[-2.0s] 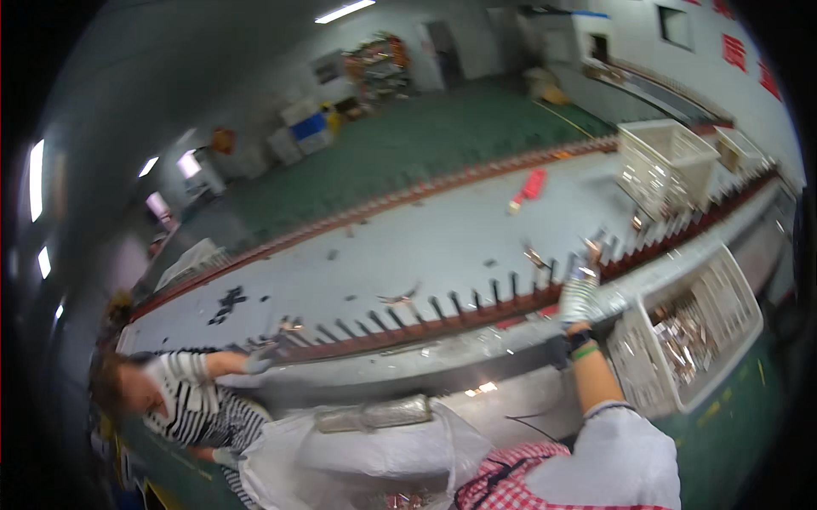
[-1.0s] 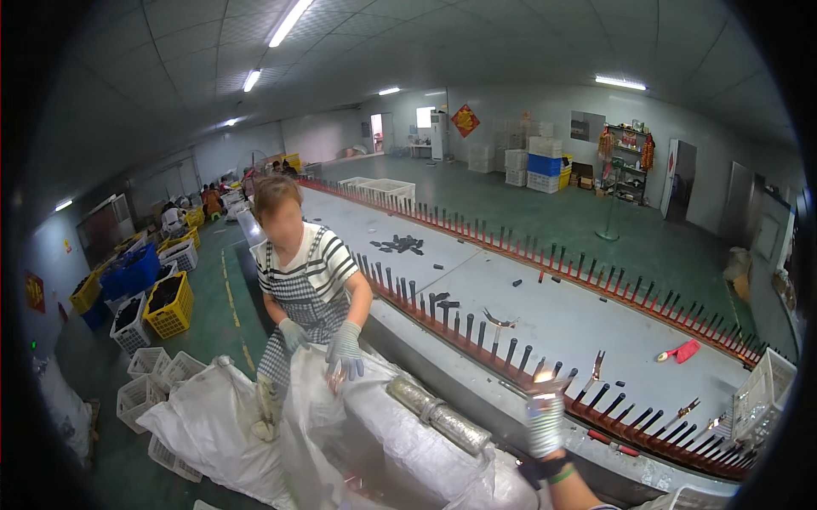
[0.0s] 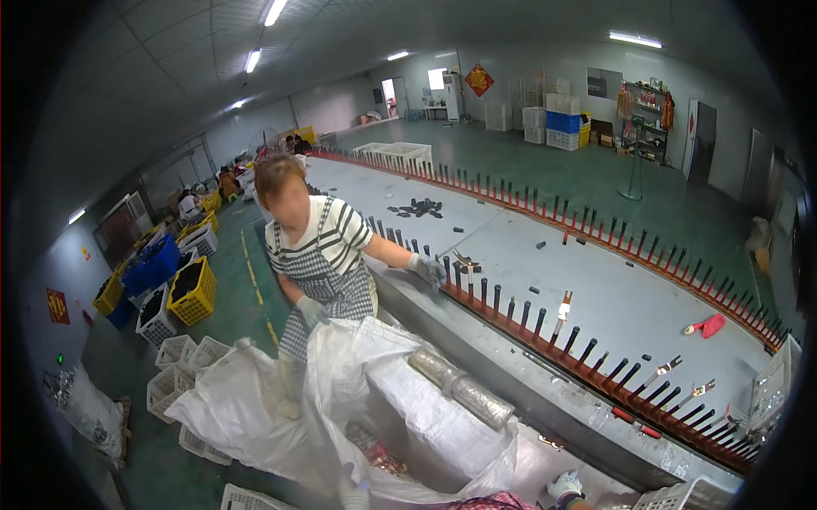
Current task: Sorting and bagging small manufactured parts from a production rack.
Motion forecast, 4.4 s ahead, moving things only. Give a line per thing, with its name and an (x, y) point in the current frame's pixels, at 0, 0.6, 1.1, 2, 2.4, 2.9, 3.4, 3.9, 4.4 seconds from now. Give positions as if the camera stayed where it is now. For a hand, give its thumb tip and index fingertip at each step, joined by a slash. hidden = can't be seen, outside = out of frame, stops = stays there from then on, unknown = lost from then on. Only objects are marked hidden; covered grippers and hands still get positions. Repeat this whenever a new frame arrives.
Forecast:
bunch of shiny copper parts: (669, 366) (669, 366) (669, 366) (690, 396) (689, 352) hidden hidden hidden hidden
left hand: (364, 479)/(350, 466) (363, 479)/(348, 467) (366, 479)/(346, 461) (356, 474)/(352, 464) (361, 478)/(349, 467) (364, 479)/(348, 463) (363, 480)/(347, 464) (349, 485)/(337, 471) (295, 348)/(283, 334)
right hand: (547, 485)/(567, 474) (548, 484)/(564, 478) (622, 392)/(628, 386) (678, 392)/(684, 392) (664, 357)/(675, 349) (491, 445)/(485, 432) (469, 390)/(476, 362) (524, 402)/(528, 390) (626, 372)/(627, 371)

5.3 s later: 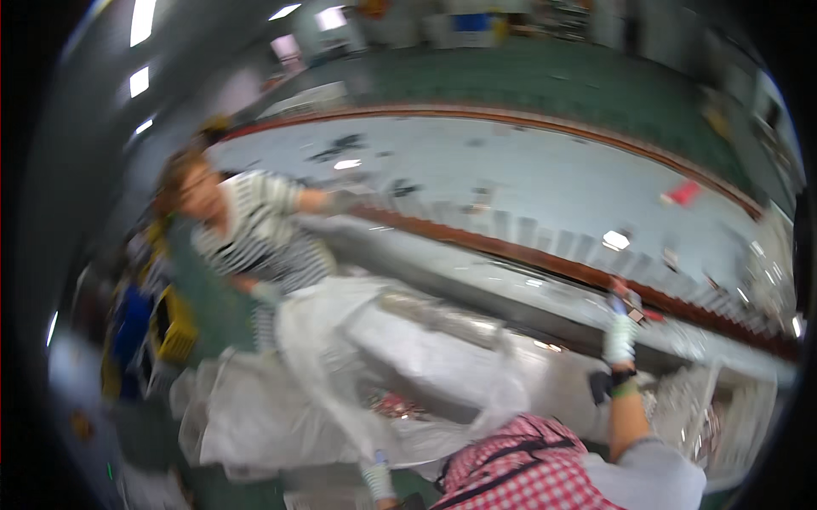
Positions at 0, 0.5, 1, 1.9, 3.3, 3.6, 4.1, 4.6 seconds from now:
bunch of shiny copper parts: (625, 297) (646, 257) (708, 305) hidden hidden hidden hidden hidden
bunch of shiny copper parts: hidden hidden hidden hidden (726, 298) (738, 313) (748, 276) hidden
left hand: (383, 453)/(371, 447) (386, 457)/(378, 452) (383, 449)/(373, 441) (387, 457)/(370, 450) (390, 457)/(380, 450) (394, 457)/(381, 448) (393, 460)/(375, 453) (396, 468)/(379, 459)
right hand: (621, 304)/(624, 293) (622, 264)/(625, 256) (674, 307)/(689, 308) (452, 366)/(449, 352) (708, 300)/(713, 295) (732, 307)/(733, 304) (734, 275)/(743, 267) (480, 400)/(469, 385)

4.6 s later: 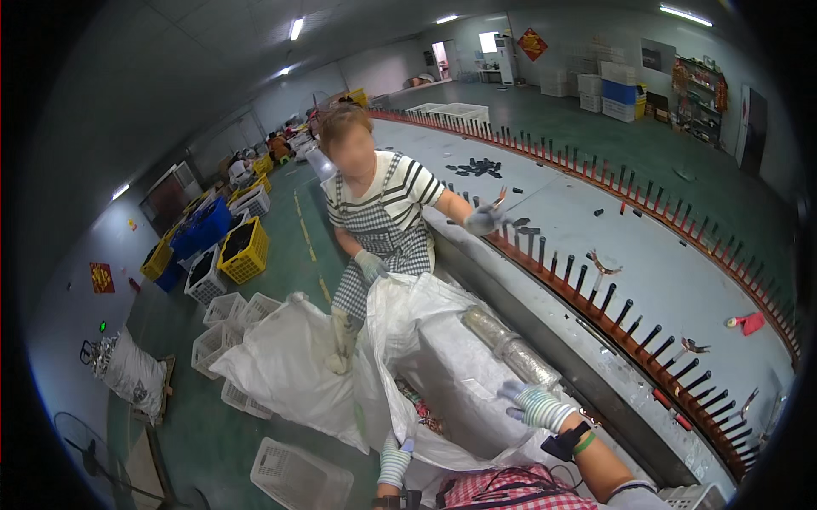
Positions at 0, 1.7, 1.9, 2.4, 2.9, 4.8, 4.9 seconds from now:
bunch of shiny copper parts: hidden (739, 406) (759, 406) hidden hidden hidden hidden
left hand: (410, 441)/(398, 428) (449, 495)/(441, 484) (442, 490)/(437, 482) (445, 487)/(440, 481) (439, 484)/(427, 469) (438, 495)/(421, 481) (438, 496)/(421, 481)
right hand: (515, 405)/(512, 390) (729, 413)/(738, 411) (751, 404)/(762, 400) unknown

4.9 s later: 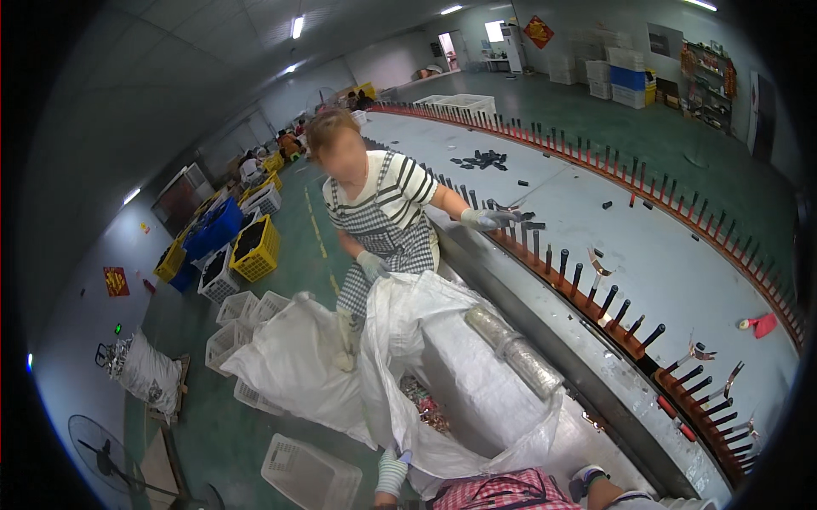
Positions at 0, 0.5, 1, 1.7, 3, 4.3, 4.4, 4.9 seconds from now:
bunch of shiny copper parts: hidden hidden (684, 335) (725, 395) (744, 375) hidden hidden hidden
left hand: (408, 453)/(396, 439) (413, 446)/(408, 437) (405, 444)/(399, 431) (427, 443)/(420, 438) (411, 443)/(409, 435) (410, 441)/(401, 426) stops
right hand: (570, 489)/(573, 492) (594, 465)/(595, 464) (667, 363)/(684, 356) (714, 393)/(723, 387) (728, 386)/(733, 377) (569, 474)/(577, 474) (595, 450)/(599, 451) (709, 393)/(720, 394)

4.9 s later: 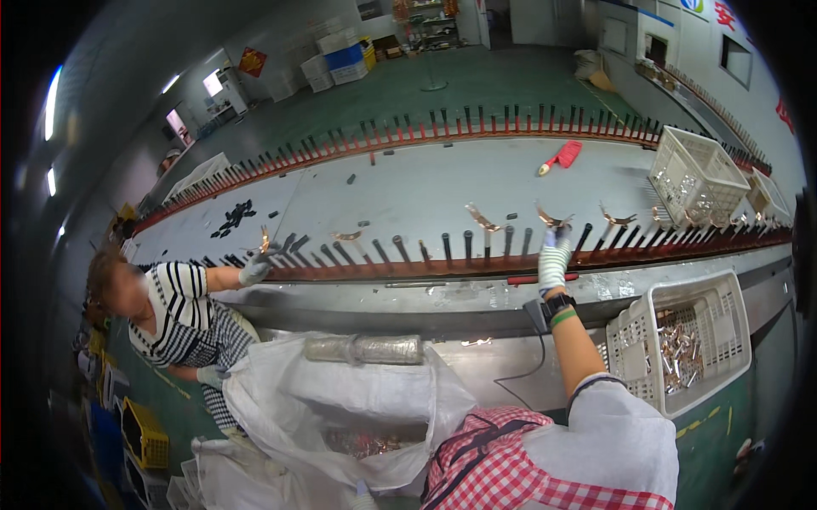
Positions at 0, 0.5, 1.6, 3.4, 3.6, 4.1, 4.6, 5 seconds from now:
bunch of shiny copper parts: (554, 221) (611, 224) (366, 385) hidden hidden hidden hidden hidden
right hand: (545, 232)/(558, 224) (595, 228)/(607, 224) (395, 381)/(388, 371) (409, 344)/(406, 338) (405, 397)/(390, 390) (438, 373)/(439, 370) (513, 372)/(517, 369) (524, 255)/(529, 246)

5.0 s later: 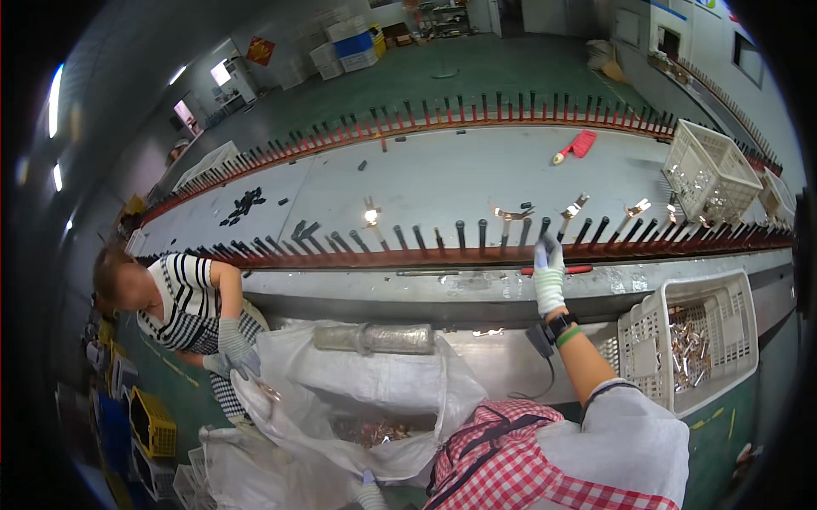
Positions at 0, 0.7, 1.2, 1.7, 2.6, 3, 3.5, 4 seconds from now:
bunch of shiny copper parts: (576, 207) (630, 220) (614, 206) (419, 296) hidden hidden hidden hidden
right hand: (542, 248)/(547, 239) (616, 229)/(632, 223) (605, 212)/(606, 210) (430, 322)/(422, 309) (522, 367)/(527, 360) (522, 368)/(528, 361) (522, 368)/(525, 362) (506, 255)/(509, 244)

